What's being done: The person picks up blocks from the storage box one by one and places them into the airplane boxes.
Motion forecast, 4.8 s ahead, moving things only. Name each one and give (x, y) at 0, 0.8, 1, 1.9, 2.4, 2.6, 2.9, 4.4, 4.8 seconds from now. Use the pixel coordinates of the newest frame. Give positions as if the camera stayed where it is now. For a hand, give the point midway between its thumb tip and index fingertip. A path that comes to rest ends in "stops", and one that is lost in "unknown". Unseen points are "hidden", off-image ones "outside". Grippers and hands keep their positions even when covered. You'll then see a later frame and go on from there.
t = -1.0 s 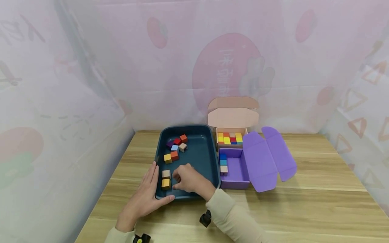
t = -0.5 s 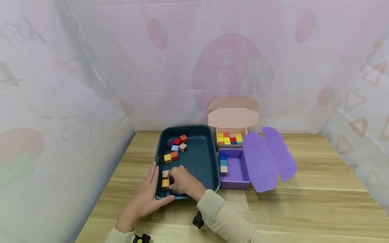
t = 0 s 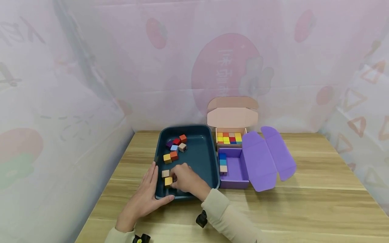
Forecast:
yellow cube block: (168, 181) (208, 169) (220, 167) (224, 173) stops
right hand: (165, 182) (204, 170) (217, 167) (222, 174) (223, 176) (223, 177) (223, 177) (163, 171) (162, 173)

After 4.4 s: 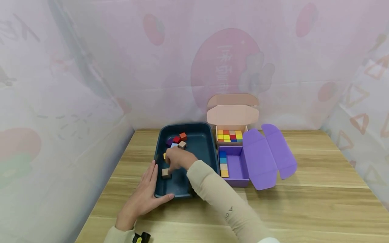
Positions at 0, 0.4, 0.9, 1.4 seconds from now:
plain wooden cube block: (165, 173) (165, 173) (166, 174) (175, 166)
right hand: (162, 169) (162, 172) (162, 172) (170, 168)

